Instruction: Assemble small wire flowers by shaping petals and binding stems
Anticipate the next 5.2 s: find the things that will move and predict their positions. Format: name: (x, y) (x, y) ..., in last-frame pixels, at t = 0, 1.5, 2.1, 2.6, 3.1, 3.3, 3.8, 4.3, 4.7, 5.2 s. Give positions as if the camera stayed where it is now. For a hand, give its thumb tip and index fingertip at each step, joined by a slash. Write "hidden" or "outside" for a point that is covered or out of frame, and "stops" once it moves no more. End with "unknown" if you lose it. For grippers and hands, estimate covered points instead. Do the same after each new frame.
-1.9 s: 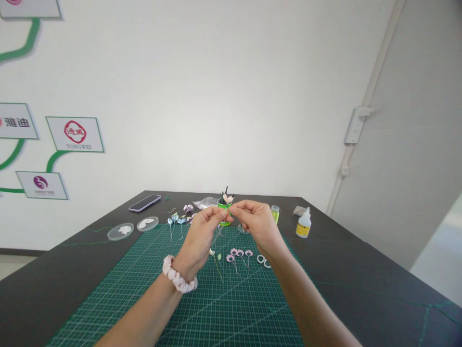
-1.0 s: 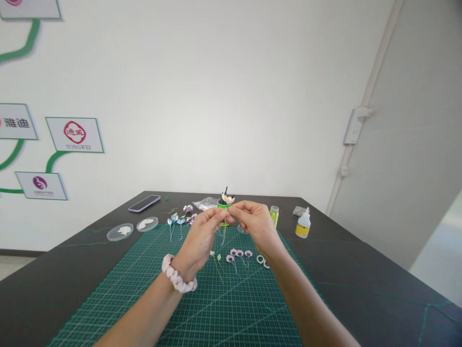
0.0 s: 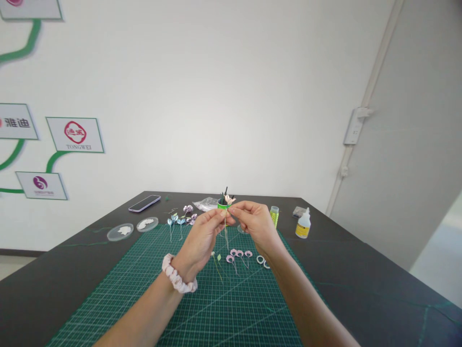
left hand: (231, 211)/(232, 221) (233, 212)/(232, 223) (233, 212)/(230, 224) (232, 214)/(233, 221) (231, 213)/(233, 213) (227, 216)/(227, 215) (224, 214)/(225, 223) (227, 211)/(227, 220) (228, 212)/(229, 221) (240, 215)/(240, 224)
right hand: (227, 206)/(227, 212) (228, 207)/(229, 213) (228, 207)/(229, 213) (230, 209)/(230, 216) (229, 207)/(230, 212) (224, 208)/(226, 212) (223, 208)/(225, 213) (224, 207)/(224, 212) (225, 206)/(226, 211) (237, 208)/(237, 215)

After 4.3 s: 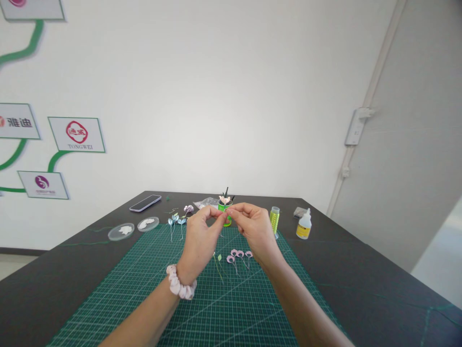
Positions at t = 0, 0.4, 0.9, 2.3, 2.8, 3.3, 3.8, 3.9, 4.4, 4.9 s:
pale pink wire flower with green stem: (225, 207) (226, 207) (238, 209) (238, 278) stops
left hand: (228, 212)/(229, 221) (230, 213)/(231, 222) (242, 217)/(241, 225) (245, 284)/(242, 294) stops
right hand: (226, 209)/(225, 213) (227, 207)/(227, 212) (239, 210)/(239, 217) (242, 280)/(244, 293) (240, 278)/(242, 291) (240, 280)/(240, 289) stops

